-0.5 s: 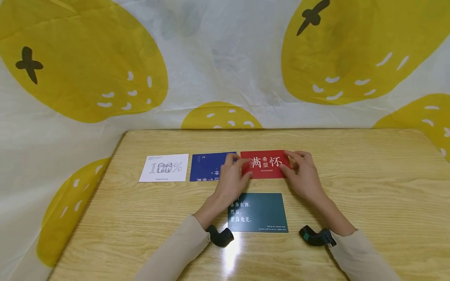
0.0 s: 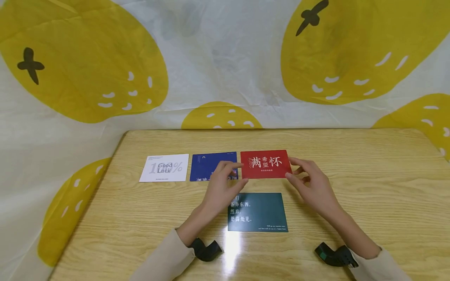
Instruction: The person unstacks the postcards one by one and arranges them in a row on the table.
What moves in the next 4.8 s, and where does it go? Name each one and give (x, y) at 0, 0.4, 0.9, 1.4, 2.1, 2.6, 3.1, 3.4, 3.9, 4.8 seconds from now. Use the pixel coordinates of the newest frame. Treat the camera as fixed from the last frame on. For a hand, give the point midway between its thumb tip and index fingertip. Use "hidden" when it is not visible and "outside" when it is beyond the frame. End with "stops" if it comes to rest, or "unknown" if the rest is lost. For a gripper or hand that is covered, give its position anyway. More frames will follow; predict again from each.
dark green postcard with white text: (257, 212) (257, 212) (257, 212) (257, 212) (257, 212) (257, 209) (257, 208) (261, 206) (268, 197) (288, 172)
left hand: (250, 173) (242, 190) (236, 206) (238, 214) (238, 213) (237, 211) (236, 205) (240, 204) (246, 194) (271, 174)
right hand: (293, 168) (293, 186) (288, 205) (281, 211) (278, 210) (280, 209) (280, 207) (284, 204) (293, 196) (318, 173)

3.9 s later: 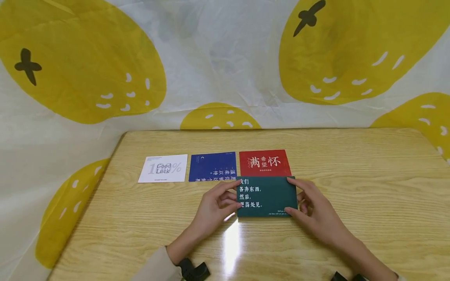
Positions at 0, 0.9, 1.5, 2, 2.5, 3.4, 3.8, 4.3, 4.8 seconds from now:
dark green postcard with white text: (266, 197) (287, 172) (305, 161) (316, 158) (320, 157) (317, 162) stops
left hand: (245, 194) (269, 173) (286, 164) (298, 160) (305, 158) (309, 167) stops
right hand: (292, 195) (316, 172) (334, 161) (349, 156) (352, 155) (343, 159) stops

